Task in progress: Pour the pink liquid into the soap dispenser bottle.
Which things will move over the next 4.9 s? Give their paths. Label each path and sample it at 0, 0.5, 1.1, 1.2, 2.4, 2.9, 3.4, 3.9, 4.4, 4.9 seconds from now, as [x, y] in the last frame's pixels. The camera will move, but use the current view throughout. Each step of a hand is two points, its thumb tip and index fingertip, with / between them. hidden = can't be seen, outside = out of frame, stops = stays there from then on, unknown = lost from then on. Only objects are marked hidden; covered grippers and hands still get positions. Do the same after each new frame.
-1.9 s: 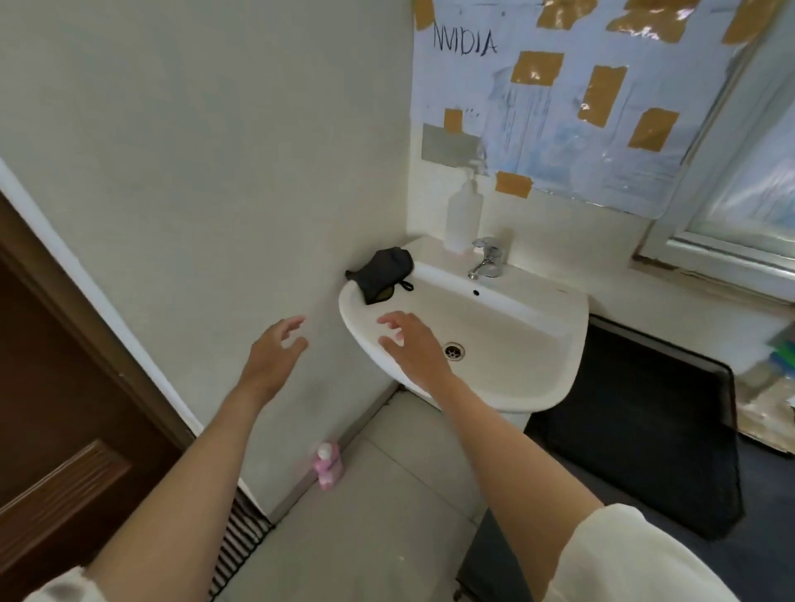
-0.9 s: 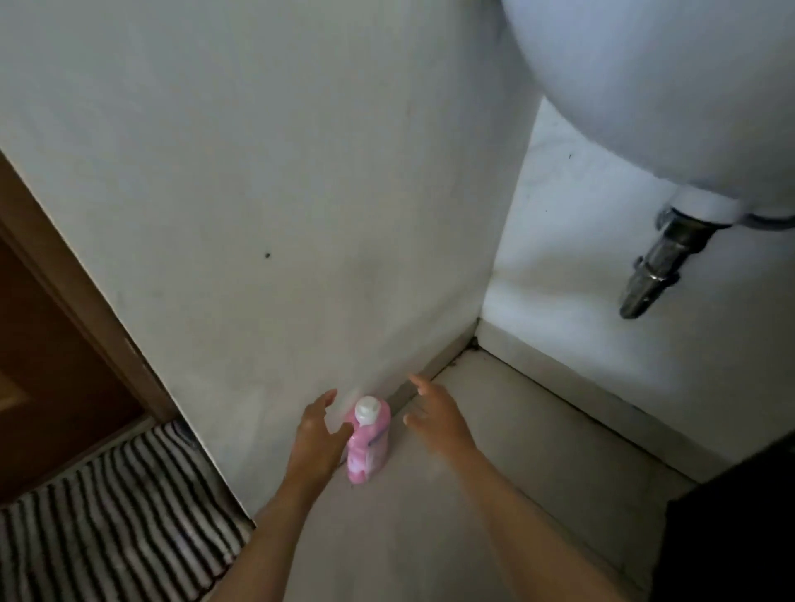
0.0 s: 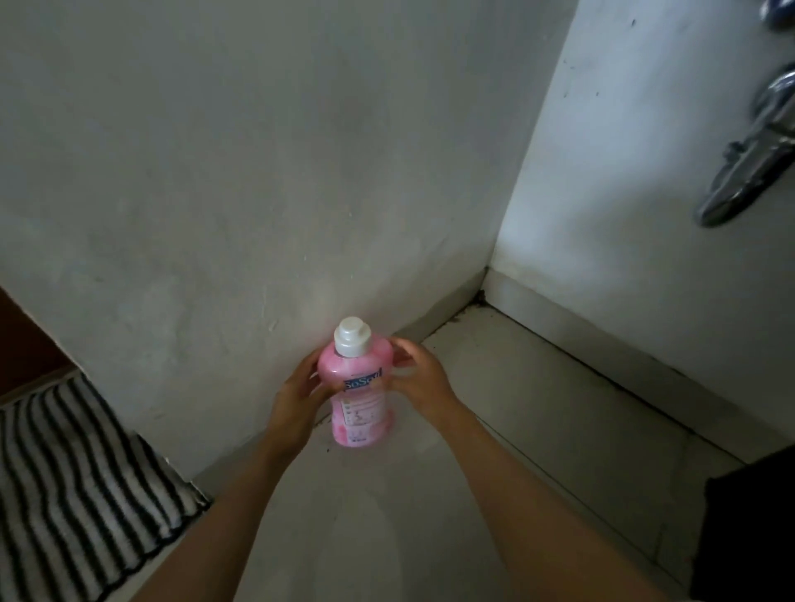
pink SoSoft bottle: [358, 393] outside hidden hidden hidden hidden hidden hidden hidden hidden
white screw cap: [353, 335] outside hidden hidden hidden hidden hidden hidden hidden hidden
left hand: [346, 386]/[335, 351] outside unknown
right hand: [372, 378]/[381, 345] outside unknown

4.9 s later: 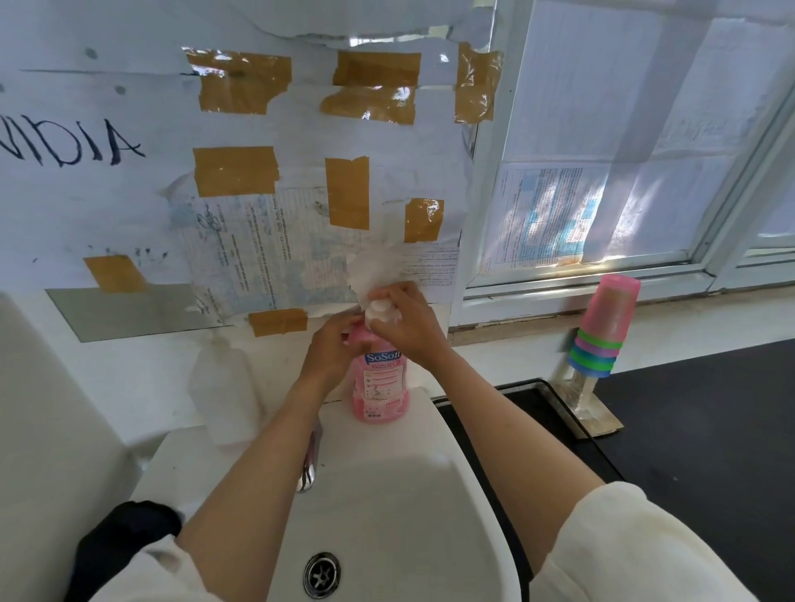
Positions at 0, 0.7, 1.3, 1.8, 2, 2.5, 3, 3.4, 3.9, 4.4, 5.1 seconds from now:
white screw cap: [381, 312] [425, 302] [421, 409] stops
translucent dispenser bottle: [226, 393] [226, 393] [226, 393] [226, 393] [226, 393] [226, 393] [202, 390] [207, 380] [236, 374] [244, 360] [234, 365]
white pump head with tube: [210, 328] [210, 328] [210, 328] [210, 328] [210, 328] [210, 328] [193, 304] [202, 260] [227, 248] [217, 235] [209, 242]
left hand: [377, 344]/[366, 312] [390, 342]/[367, 314] [337, 385]/[327, 366] [259, 361]/[266, 360] [199, 363]/[203, 353] [209, 406]/[188, 363] [220, 369]/[184, 327] [229, 359]/[194, 304] [261, 347]/[219, 286] [267, 319]/[216, 275] [257, 328]/[210, 279]
right hand: [366, 321]/[374, 298] [408, 300]/[423, 291] [415, 408]/[424, 382] [329, 329]/[325, 321] [248, 348]/[249, 337] [190, 371]/[217, 350] [173, 338]/[195, 327] [191, 303]/[200, 292] [211, 285]/[221, 235] [217, 264]/[215, 223] [210, 270]/[214, 235]

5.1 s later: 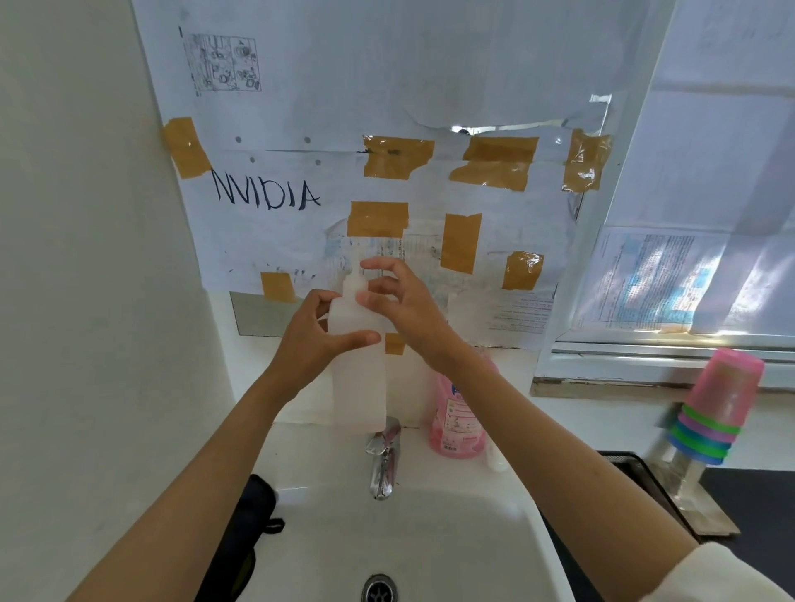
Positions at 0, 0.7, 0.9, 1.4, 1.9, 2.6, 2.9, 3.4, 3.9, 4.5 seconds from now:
translucent dispenser bottle: [358, 365] [358, 366] [357, 368] [339, 373] [292, 407] [226, 431] [221, 428] [225, 419] [240, 417] [344, 400]
white pump head with tube: [355, 269] [359, 273] [360, 275] [338, 280] [337, 253] [271, 370] [274, 416] [281, 426] [297, 423] [297, 423]
left hand: [385, 337]/[351, 297] [388, 340]/[353, 299] [383, 347]/[352, 304] [365, 345]/[334, 308] [316, 385]/[285, 355] [246, 411]/[205, 381] [240, 411]/[200, 381] [243, 409]/[207, 379] [261, 404]/[225, 371] [361, 380]/[326, 341]
right hand: [357, 290]/[363, 264] [351, 294]/[357, 278] [354, 298]/[359, 278] [338, 299]/[339, 273] [337, 256]/[343, 238] [282, 375]/[274, 361] [294, 414]/[284, 408] [306, 432]/[288, 423] [308, 420]/[298, 393] [411, 362]/[398, 357]

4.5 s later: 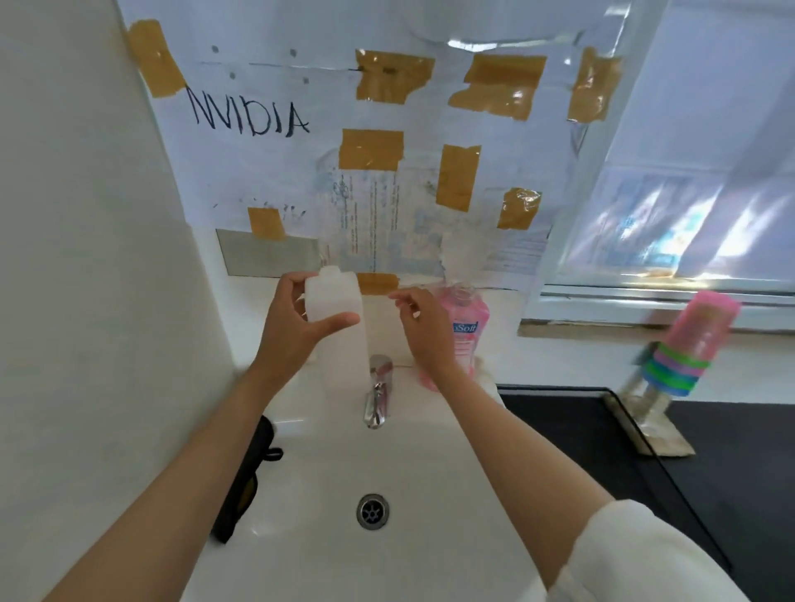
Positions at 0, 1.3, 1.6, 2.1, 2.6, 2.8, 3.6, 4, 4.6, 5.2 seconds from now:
pink SoSoft bottle: [461, 333] [458, 342] [456, 339] [468, 270] [502, 216] [506, 200] [493, 172] [486, 164] [477, 163] [470, 161]
translucent dispenser bottle: [339, 333] [427, 337] [423, 327] [410, 317] [409, 306] [403, 303] [383, 299] [376, 299] [371, 294] [369, 294]
left hand: [356, 315]/[319, 276] [445, 327]/[419, 285] [450, 319]/[414, 275] [434, 297]/[418, 245] [446, 277]/[430, 214] [440, 270]/[428, 204] [421, 262]/[404, 195] [423, 269]/[398, 196] [419, 263]/[398, 193] [403, 259]/[391, 195]
right hand: [404, 301]/[392, 296] [447, 344]/[472, 315] [434, 333]/[459, 309] [441, 292]/[481, 246] [468, 238]/[509, 173] [463, 222]/[499, 152] [450, 205]/[473, 128] [445, 203]/[460, 125] [437, 204]/[452, 125] [434, 200]/[446, 123]

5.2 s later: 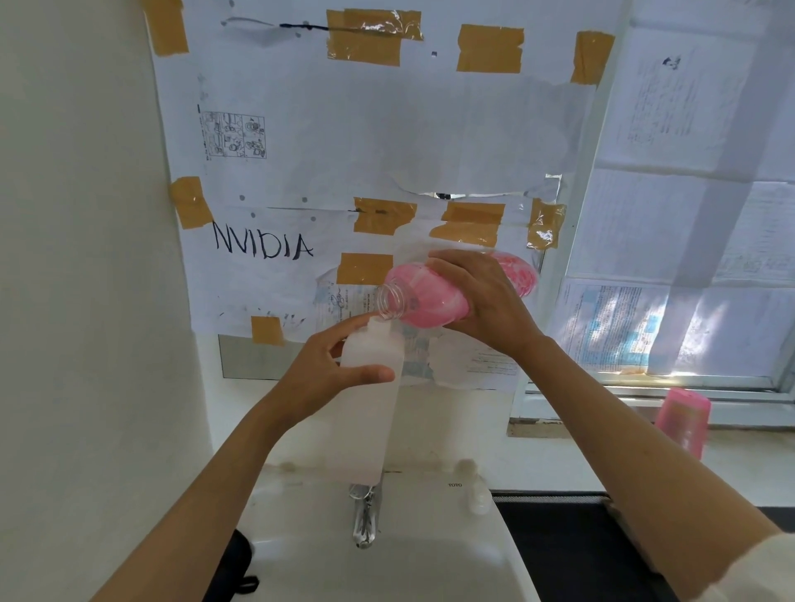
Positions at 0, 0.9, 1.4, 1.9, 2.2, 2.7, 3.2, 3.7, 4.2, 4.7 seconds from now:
left hand: [395, 370]/[385, 316] [396, 370]/[385, 315] [396, 369]/[384, 316] [396, 371]/[384, 317] [396, 371]/[383, 316] [410, 381]/[382, 313] [395, 374]/[382, 314] [409, 384]/[385, 316] [401, 376]/[387, 316] [400, 376]/[386, 317]

